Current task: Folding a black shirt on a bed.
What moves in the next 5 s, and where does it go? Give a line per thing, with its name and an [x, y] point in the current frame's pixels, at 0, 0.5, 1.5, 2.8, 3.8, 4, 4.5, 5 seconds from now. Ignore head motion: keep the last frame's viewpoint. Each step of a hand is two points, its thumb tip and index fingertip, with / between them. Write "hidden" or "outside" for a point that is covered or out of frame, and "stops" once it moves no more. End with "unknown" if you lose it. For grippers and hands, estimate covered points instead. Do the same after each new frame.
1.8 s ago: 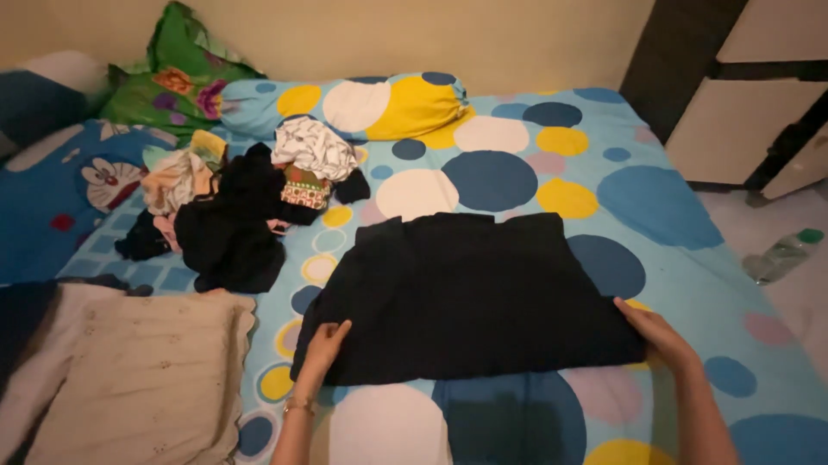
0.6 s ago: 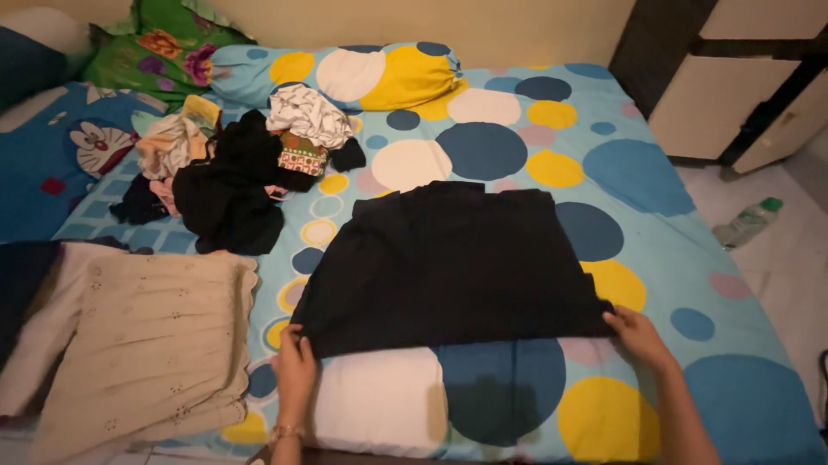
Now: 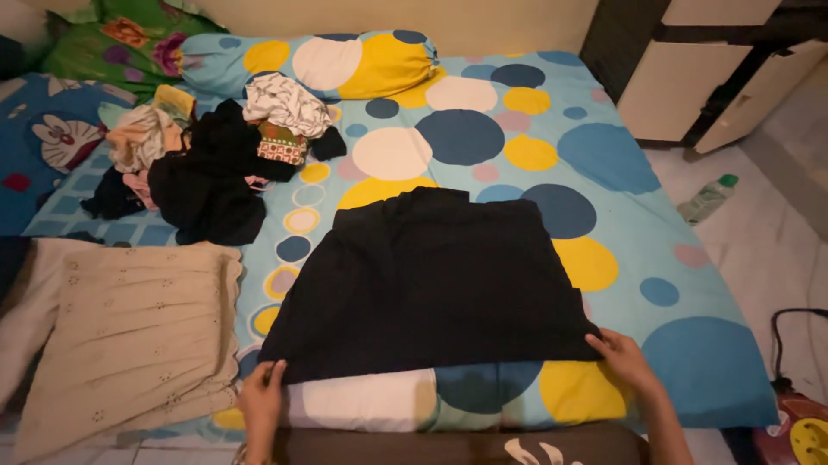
black shirt: [433, 287] [436, 299] [437, 304] [433, 294] stops
left hand: [283, 362]/[274, 364] [284, 371]/[272, 377] [385, 357]/[383, 331] [385, 350]/[379, 316] [375, 349]/[372, 324] [376, 350]/[372, 320] [379, 356]/[379, 331] [351, 343]/[366, 339]
right hand: [587, 337]/[586, 336] [582, 331]/[589, 332] [515, 330]/[516, 318] [379, 235]/[390, 236] [489, 285]/[508, 297] [487, 296]/[500, 302] [521, 305]/[523, 298] [520, 271]/[517, 259]

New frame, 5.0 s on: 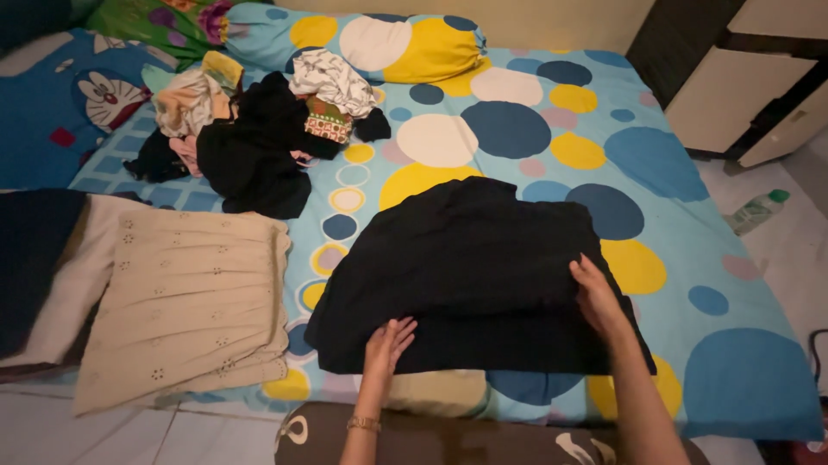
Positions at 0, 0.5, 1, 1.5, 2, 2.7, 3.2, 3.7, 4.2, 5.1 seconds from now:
left hand: [391, 321]/[402, 319] [388, 315]/[401, 321] [382, 311]/[396, 318] [381, 343]/[380, 340] [409, 343]/[406, 339] [408, 343]/[401, 335] [411, 348]/[395, 331] [422, 333]/[414, 327] [438, 323]/[419, 282] [480, 312]/[480, 286]
right hand: [569, 264]/[563, 252] [555, 302]/[559, 309] [566, 301]/[564, 310] [572, 324]/[575, 325] [545, 304]/[554, 310] [552, 310]/[565, 274] [536, 345]/[549, 292] [517, 307]/[503, 289] [452, 270]/[460, 275] [490, 298]/[488, 272]

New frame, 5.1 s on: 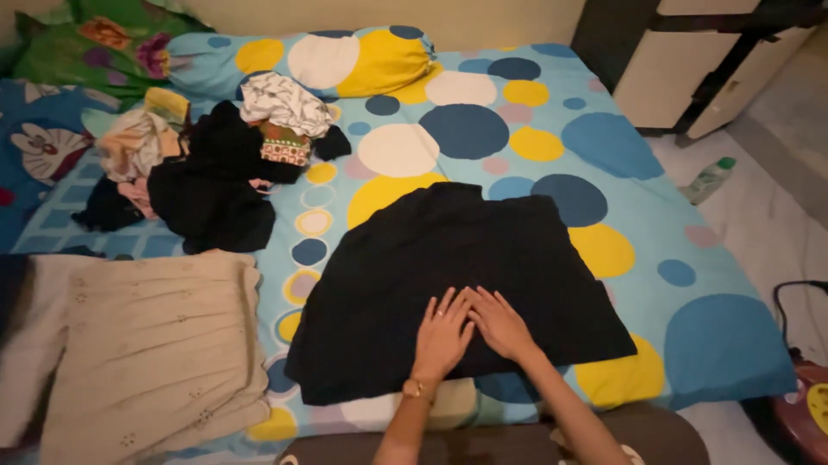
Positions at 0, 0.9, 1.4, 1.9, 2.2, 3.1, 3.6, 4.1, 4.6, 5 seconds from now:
left hand: [464, 323]/[461, 297] [403, 350]/[408, 320] [365, 342]/[355, 316] [442, 328]/[436, 302] [415, 280]/[410, 259] [369, 178]/[363, 179] [488, 246]/[485, 223] [504, 242]/[504, 221] [515, 238]/[518, 222] [524, 204]/[526, 190]
right hand: [472, 308]/[467, 282] [504, 317]/[494, 294] [575, 309]/[576, 286] [531, 324]/[520, 302] [494, 287]/[483, 271] [535, 206]/[538, 200] [541, 201]/[547, 191] [563, 246]/[554, 234] [562, 261]/[557, 266] [559, 262]/[553, 267]

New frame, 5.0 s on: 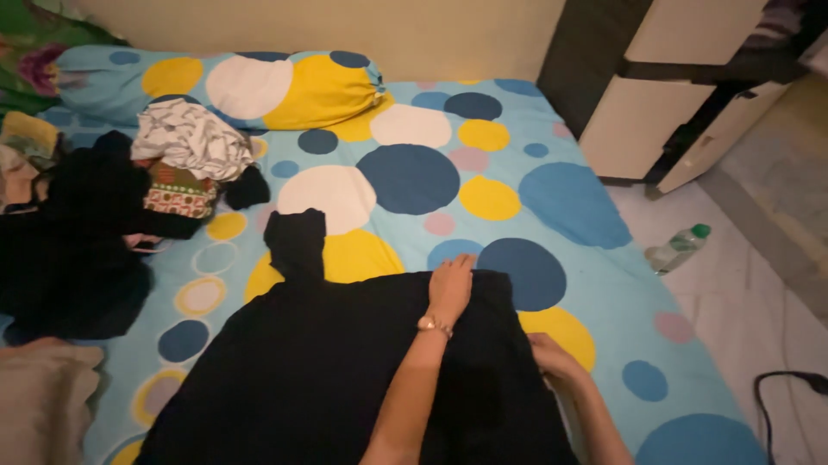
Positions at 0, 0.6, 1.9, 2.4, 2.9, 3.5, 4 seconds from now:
black shirt: [369, 382] [363, 377] [359, 391] [369, 385] [374, 428] [361, 448] outside
left hand: [471, 272]/[474, 255] [478, 250]/[479, 244] [402, 316]/[403, 285] [269, 332]/[261, 305] [244, 369]/[251, 361] [238, 368]/[246, 351] outside/[255, 436]
right hand: [512, 345]/[506, 349] [527, 374]/[510, 365] [509, 339]/[512, 320] [466, 307]/[468, 281] [514, 327]/[497, 311] [516, 386]/[505, 368] [518, 438]/[485, 400]

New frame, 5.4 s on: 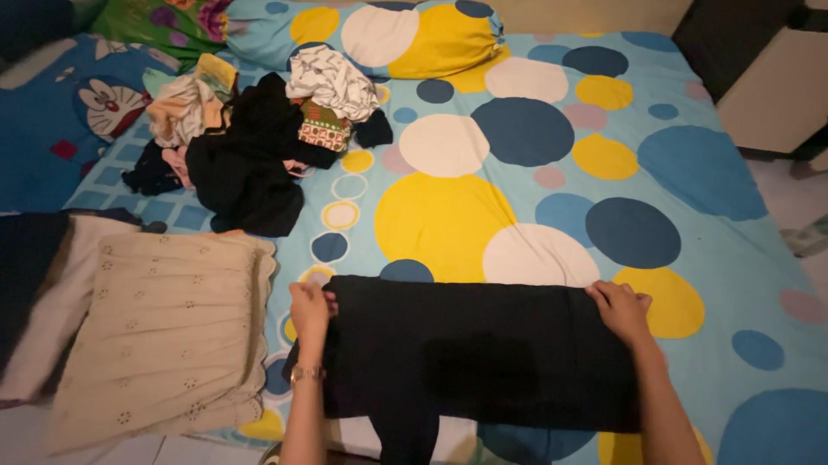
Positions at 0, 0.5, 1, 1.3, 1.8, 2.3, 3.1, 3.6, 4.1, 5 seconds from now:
left hand: [326, 281]/[317, 288] [340, 315]/[336, 319] [329, 294]/[327, 295] [356, 298]/[344, 299] [361, 307]/[354, 310] [356, 301]/[352, 306] [324, 287]/[319, 296] [331, 306]/[333, 310] [331, 306]/[324, 323] [319, 289]/[322, 282]

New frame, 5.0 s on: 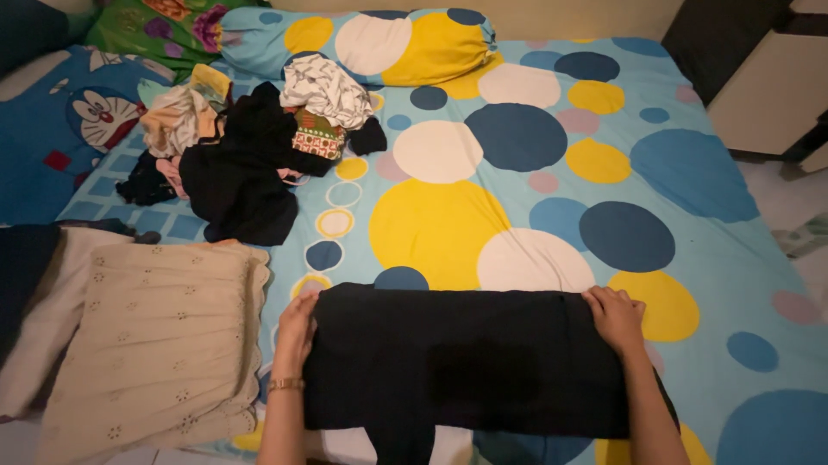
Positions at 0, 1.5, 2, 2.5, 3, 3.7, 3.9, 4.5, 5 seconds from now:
left hand: [318, 296]/[320, 290] [318, 304]/[312, 299] [320, 290]/[322, 286] [339, 296]/[323, 292] [422, 332]/[430, 306] [394, 304]/[366, 278] [525, 337]/[522, 304] [550, 356]/[539, 303] [502, 330]/[495, 297]
right hand: [586, 295]/[587, 294] [590, 298]/[592, 295] [591, 296]/[594, 293] [592, 294]/[595, 290] [580, 295]/[588, 288] [557, 314]/[562, 285] [573, 310]/[566, 287] [653, 307]/[658, 296] [581, 331]/[589, 303]

